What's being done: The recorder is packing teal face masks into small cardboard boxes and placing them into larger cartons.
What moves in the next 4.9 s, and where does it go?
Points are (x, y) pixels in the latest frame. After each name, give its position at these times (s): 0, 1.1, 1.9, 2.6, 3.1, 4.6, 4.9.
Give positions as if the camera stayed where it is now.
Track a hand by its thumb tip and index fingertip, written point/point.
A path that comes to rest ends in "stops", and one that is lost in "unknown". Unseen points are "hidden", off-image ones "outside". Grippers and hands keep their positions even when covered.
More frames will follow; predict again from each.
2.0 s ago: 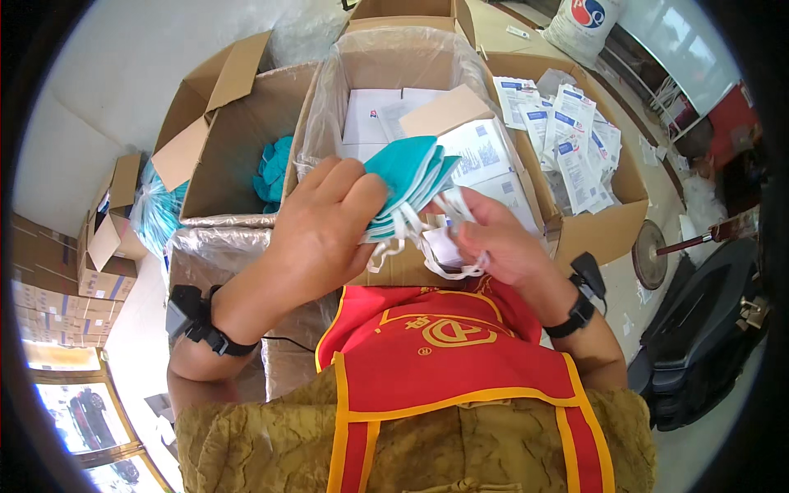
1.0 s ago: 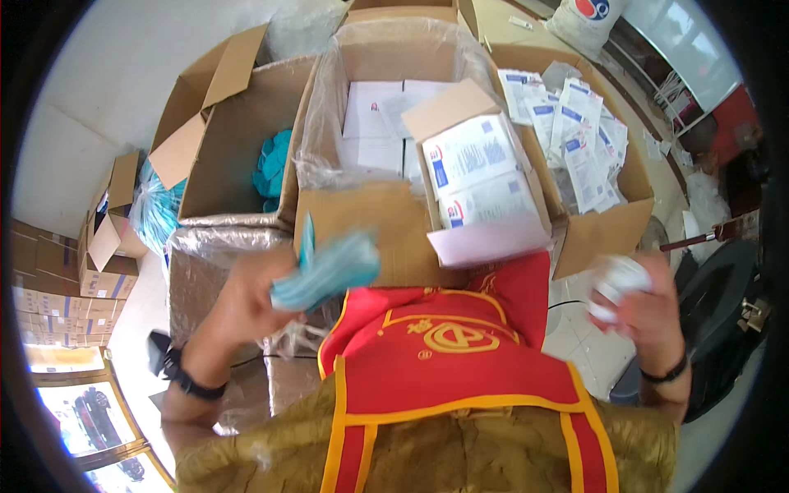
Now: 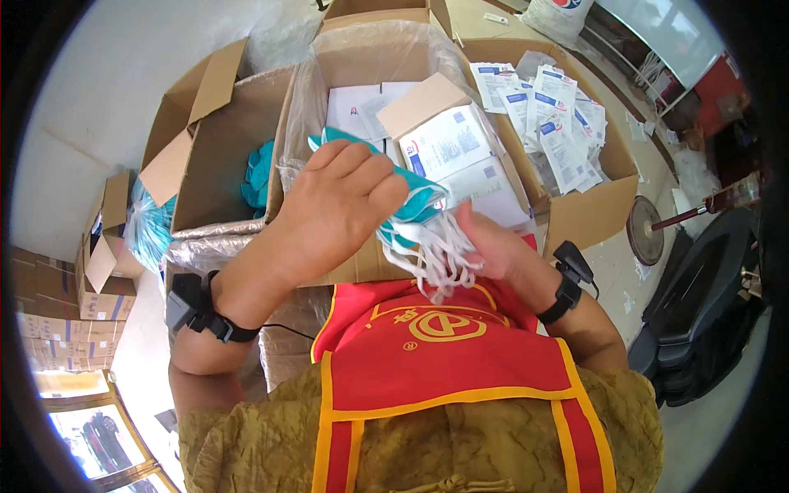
stack of teal face masks: (401, 195) (344, 204) (425, 273) (279, 293) (289, 187) (257, 173) (257, 173)
bundle of white elastic straps: (438, 250) (496, 200) (431, 236) (558, 256) (468, 249) (579, 227) (547, 207)
teal face mask: hidden hidden hidden hidden hidden (381, 173) (265, 96)
left hand: (373, 207)/(385, 194) (318, 241)/(317, 232) (431, 277)/(435, 245) (257, 334)/(246, 308) (269, 203)/(248, 176) (373, 171)/(372, 173) (279, 128)/(267, 119)
right hand: (445, 203)/(423, 219) (480, 221)/(459, 202) (430, 263)/(427, 249) (544, 290)/(533, 275) (457, 254)/(454, 256) (587, 224)/(578, 210) (546, 197)/(538, 191)

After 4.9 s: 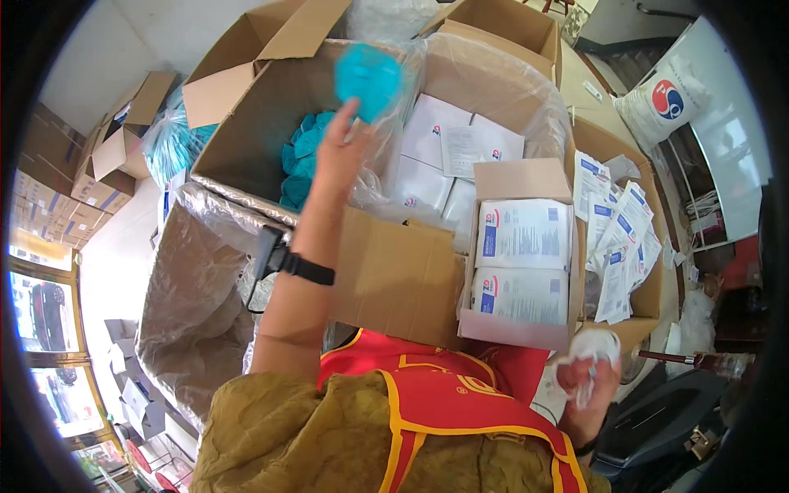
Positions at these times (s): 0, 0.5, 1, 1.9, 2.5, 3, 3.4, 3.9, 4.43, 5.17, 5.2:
bundle of white elastic straps: (593, 357) (427, 308) hidden hidden hidden hidden hidden hidden hidden hidden hidden
small cardboard box of mask packets: (520, 259) (520, 259) (520, 259) (507, 272) (543, 266) (515, 267) (527, 264) (541, 279) (538, 270) stops
left hand: (368, 128)/(357, 107) (430, 328)/(449, 283) (186, 261)/(174, 229) (463, 276)/(458, 281) (493, 261)/(486, 254) (469, 268)/(461, 255) (472, 265)/(466, 257) (497, 288)/(477, 244) (465, 331)/(481, 322) (485, 331)/(484, 329) (484, 330)/(483, 328)
right hand: (598, 353)/(592, 336) (448, 294)/(406, 296) (488, 367)/(488, 332) (555, 315)/(557, 290) (574, 312)/(575, 296) (534, 312)/(537, 295) (552, 315)/(554, 295) (583, 304)/(592, 283) (512, 341)/(523, 322) (501, 345)/(511, 344) (501, 344)/(511, 343)

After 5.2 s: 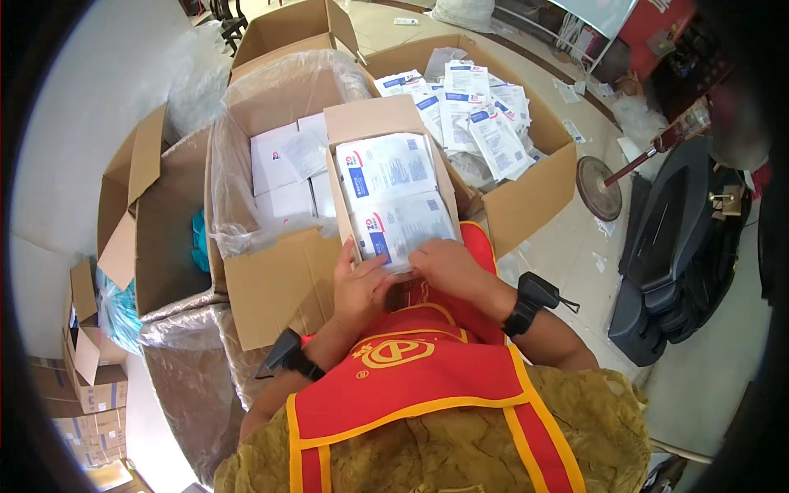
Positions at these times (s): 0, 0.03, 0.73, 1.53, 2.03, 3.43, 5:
small cardboard box of mask packets: (393, 195) (394, 192) (382, 193) (373, 208) (377, 190) (371, 201) (371, 201)
pile of empty mask wrappers: (472, 117) (472, 117) (462, 116) (461, 133) (467, 124) stops
white mask packet: (402, 227) (402, 227) (402, 227) (402, 227) (402, 227) (392, 258) (452, 218)
left hand: (387, 272)/(386, 271) (386, 272)/(385, 272) (375, 305)/(371, 296) (366, 314)/(362, 301) (378, 287)/(372, 283) (368, 226)/(370, 232) (286, 257)/(281, 250)
right hand: (417, 273)/(425, 265) (416, 272)/(424, 265) (428, 157)/(433, 120) (430, 181)/(416, 168) (430, 166)/(422, 158) (387, 244)/(396, 229) (429, 173)/(435, 171)

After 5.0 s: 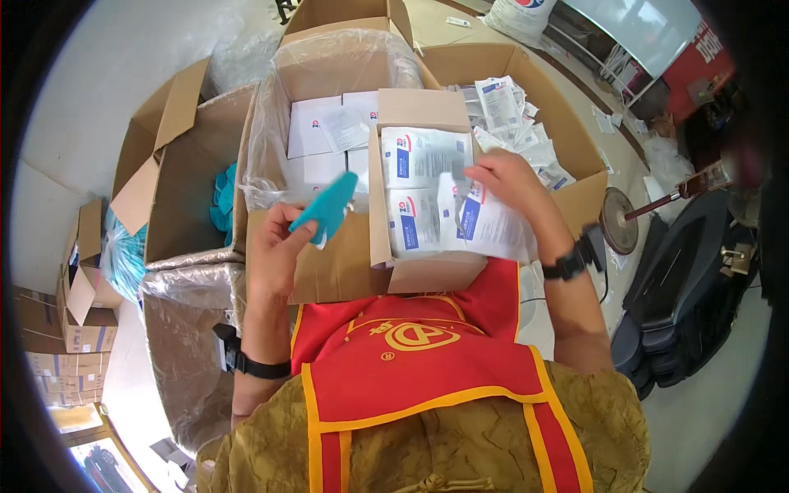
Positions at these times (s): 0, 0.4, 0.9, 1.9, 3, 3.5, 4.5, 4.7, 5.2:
white mask packet: (487, 218) (449, 197) (469, 246) (468, 288) (500, 247) (462, 245) (484, 328) (500, 312) (481, 321)
white mask packet: (425, 157) (411, 156) (428, 184) (438, 277) (449, 228) (431, 243) (457, 283) (466, 298) (448, 312)
white mask packet: (417, 222) (417, 222) (417, 222) (417, 222) (417, 222) (403, 224) (421, 282) (438, 278) (415, 299)
bunch of teal face masks: (325, 207) (353, 264) (380, 249) (361, 305) (336, 247) (336, 260) (359, 259) (349, 279) (358, 332)
left hand: (319, 224)/(315, 216) (329, 217)/(330, 210) (414, 181)/(413, 168) (400, 231)/(397, 202) (308, 221)/(312, 211) (287, 186)/(304, 222) (363, 189)/(363, 201) (381, 207)/(380, 194) (408, 288)/(435, 266)
right hand: (472, 170)/(478, 169) (432, 161)/(432, 141) (448, 186)/(455, 172) (461, 246)/(460, 242) (480, 193)/(496, 196) (424, 197)/(437, 190) (472, 315)/(475, 307) (475, 259)/(492, 252) (429, 285)/(434, 273)

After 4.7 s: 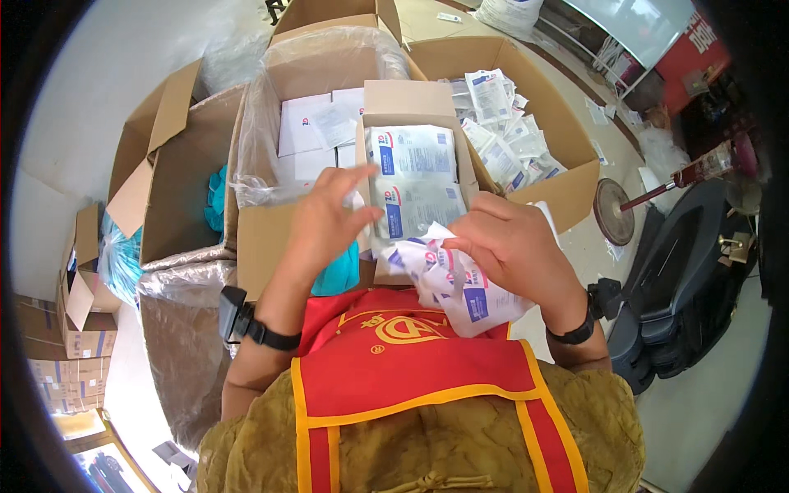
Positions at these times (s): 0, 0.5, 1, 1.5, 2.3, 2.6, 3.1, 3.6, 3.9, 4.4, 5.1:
white mask packet: (485, 298) (466, 308) (492, 277) (537, 144) hidden hidden hidden hidden hidden hidden hidden
white mask packet: (446, 283) (429, 299) (455, 262) (518, 105) hidden hidden hidden hidden hidden hidden hidden
white mask packet: (413, 261) (398, 284) (404, 229) (494, 87) hidden hidden hidden hidden hidden hidden hidden
white mask packet: (419, 207) (419, 207) (419, 207) (419, 207) (402, 215) (398, 233) (415, 272) (431, 235) (464, 194) (464, 226) (524, 142)
bunch of teal face masks: (337, 271) (344, 322) (346, 288) (349, 237) (359, 262) (377, 277) (340, 273) (355, 306) (341, 301) (381, 255) (361, 246)
teal face mask: hidden hidden hidden hidden hidden hidden hidden (406, 202) (420, 185) (439, 194) (431, 206)
left hand: (365, 199)/(364, 186) (393, 277)/(418, 255) (369, 228)/(364, 208) (326, 208)/(324, 196) (383, 191)/(382, 190) (385, 194)/(387, 211) (358, 203)/(357, 204) (394, 252)/(409, 226) (375, 242)/(378, 208) (420, 213)/(423, 182) (372, 177)/(367, 185)
right hand: (457, 246)/(474, 238) (411, 272)/(416, 260) (466, 220)/(477, 214) (553, 86)/(553, 84) (407, 213)/(413, 197) (400, 226)/(406, 220) (452, 247)/(460, 251) (429, 186)/(432, 184) (473, 142)/(474, 143) (468, 178)/(470, 179) (471, 222)/(451, 205)

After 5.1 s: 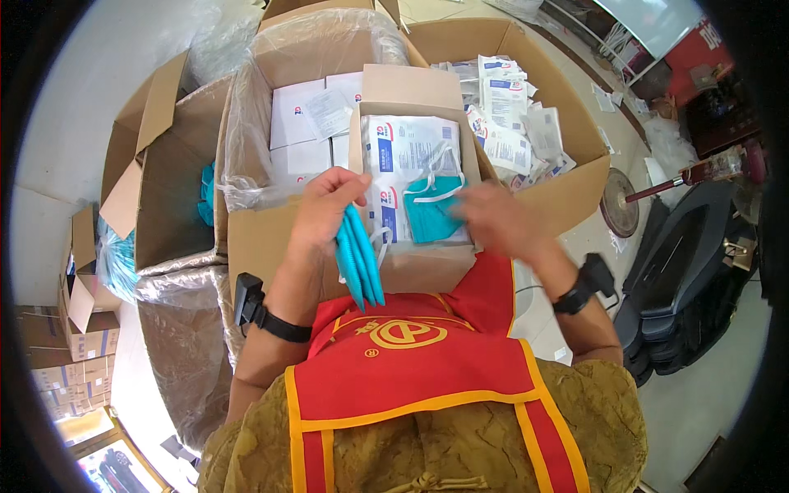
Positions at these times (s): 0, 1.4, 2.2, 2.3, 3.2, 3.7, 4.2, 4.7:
white mask packet: (411, 144) (411, 144) (410, 160) (428, 163) (415, 219) (409, 266) (418, 283) (433, 268)
bunch of teal face masks: (357, 256) (364, 259) (342, 270) (320, 275) (386, 273) (351, 279) (348, 327) (344, 309)
teal face mask: (433, 208) (388, 244) (359, 263) (338, 268) (405, 265) hidden hidden hidden
left hand: (367, 180)/(362, 189) (307, 185)/(325, 220) (308, 186)/(307, 223) (295, 184)/(289, 222) (397, 193)/(394, 204) (378, 197)/(370, 209) (394, 273)/(410, 242) (352, 231)/(357, 219)
right hand: (476, 225)/(455, 208) (378, 185)/(367, 170) (420, 152)/(419, 130) (429, 152)/(429, 129) (414, 207)/(421, 200) (446, 288)/(452, 286) (428, 239)/(427, 236) (453, 252)/(460, 250)

